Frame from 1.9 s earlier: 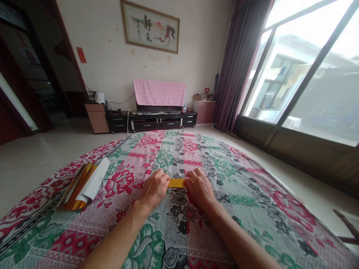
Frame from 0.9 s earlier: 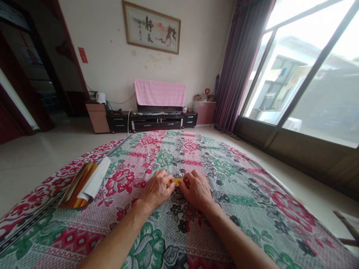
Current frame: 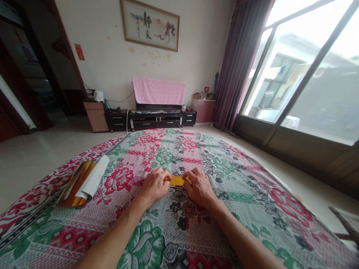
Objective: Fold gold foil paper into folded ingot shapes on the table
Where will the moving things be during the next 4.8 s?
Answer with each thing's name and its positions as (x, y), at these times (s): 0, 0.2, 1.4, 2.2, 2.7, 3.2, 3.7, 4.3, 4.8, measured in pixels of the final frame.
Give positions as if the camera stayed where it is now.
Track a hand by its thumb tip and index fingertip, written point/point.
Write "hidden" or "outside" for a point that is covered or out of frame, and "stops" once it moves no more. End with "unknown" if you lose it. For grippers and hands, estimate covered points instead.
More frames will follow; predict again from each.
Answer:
left hand: (166, 181)/(170, 181) (162, 181)/(170, 181) (168, 181)/(168, 180) (160, 181)/(169, 176) (163, 180)/(168, 175) (163, 181)/(169, 181) (164, 185)/(168, 183) (164, 185)/(166, 185) (166, 185)/(165, 187)
right hand: (186, 181)/(184, 178) (189, 180)/(184, 179) (185, 182)/(185, 178) (189, 181)/(186, 177) (188, 183)/(187, 178) (188, 181)/(186, 180) (186, 188)/(186, 182) (183, 190)/(180, 189) (185, 189)/(182, 188)

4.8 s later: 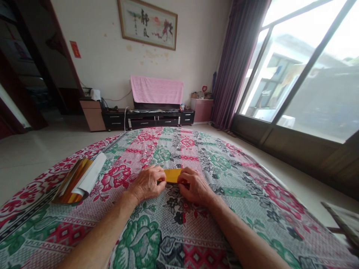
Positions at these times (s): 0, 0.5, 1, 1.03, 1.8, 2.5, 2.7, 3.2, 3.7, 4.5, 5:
right hand: (182, 185)/(179, 184) (186, 177)/(184, 183) (186, 175)/(187, 180) (186, 175)/(187, 180) (188, 185)/(185, 183) (184, 179)/(182, 183) (183, 177)/(183, 182) (183, 178)/(183, 181) stops

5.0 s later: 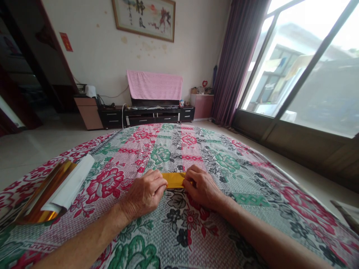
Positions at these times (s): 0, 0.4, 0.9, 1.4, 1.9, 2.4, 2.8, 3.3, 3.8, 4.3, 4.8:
left hand: (164, 184)/(168, 187) (164, 184)/(167, 187) (163, 187)/(169, 188) (160, 188)/(166, 189) (158, 190)/(166, 190) (158, 191)/(166, 191) (157, 191)/(166, 191) (155, 192)/(162, 194) (159, 184)/(161, 186) (158, 188)/(162, 183) (158, 188)/(160, 184)

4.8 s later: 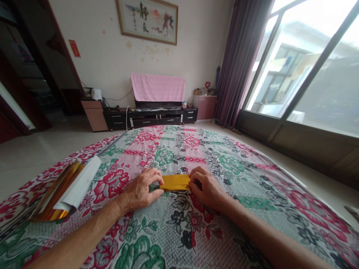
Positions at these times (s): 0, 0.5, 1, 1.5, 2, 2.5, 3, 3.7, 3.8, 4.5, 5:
folded gold foil paper: (176, 182) (176, 182) (176, 181) (174, 187) (178, 201) (180, 200) (180, 197) (183, 200) stops
left hand: (162, 190)/(164, 186) (161, 187)/(160, 189) (159, 182)/(161, 181) (163, 170)/(162, 165) (168, 180)/(173, 164) (168, 179)/(174, 177) (173, 191)/(180, 183) (178, 198)/(183, 186) (178, 198)/(183, 186) (179, 204)/(183, 186) (180, 205)/(183, 187)
right hand: (193, 182)/(193, 186) (192, 185)/(187, 179) (192, 187)/(184, 174) (180, 201)/(171, 180) (172, 191)/(173, 175) (174, 192)/(176, 184) (179, 188)/(178, 182) (185, 194)/(182, 181) (188, 197)/(184, 189) (192, 200)/(183, 191) (192, 200)/(182, 188)

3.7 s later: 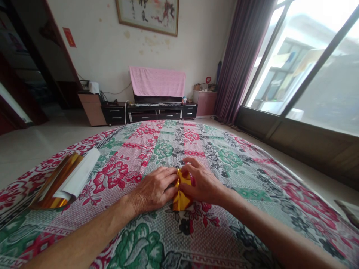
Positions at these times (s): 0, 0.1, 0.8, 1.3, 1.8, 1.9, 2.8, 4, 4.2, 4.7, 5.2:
left hand: (177, 188)/(183, 178) (177, 188)/(182, 178) (178, 195)/(183, 178) (179, 196)/(182, 179) (178, 196)/(180, 176) (178, 196)/(181, 178) (180, 197)/(182, 184) (178, 188)/(180, 175) (177, 188)/(179, 175) (176, 189)/(179, 185) (177, 191)/(177, 189)
right hand: (184, 185)/(181, 173) (187, 188)/(183, 180) (191, 191)/(183, 182) (190, 191)/(181, 179) (189, 190)/(179, 175) (188, 180)/(178, 172) (181, 169)/(181, 173) (180, 169)/(175, 169) (179, 170)/(175, 169) (177, 170)/(175, 169) (176, 170)/(175, 170)

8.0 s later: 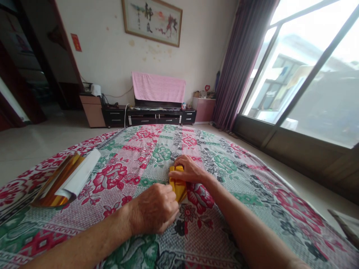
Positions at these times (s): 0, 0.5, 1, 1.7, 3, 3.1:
folded gold foil paper: (177, 185) (177, 182) (177, 179) (172, 169) (169, 165) (169, 166)
left hand: (177, 211)/(169, 213) (178, 208)/(171, 210) (179, 198)/(179, 198) (161, 173)/(164, 161) (154, 168)/(156, 158) (156, 168)/(157, 158)
right hand: (170, 175)/(174, 169) (178, 161)/(179, 169) (178, 169)/(179, 173) (176, 160)/(172, 162) (180, 171)/(172, 164) (181, 171)/(172, 165)

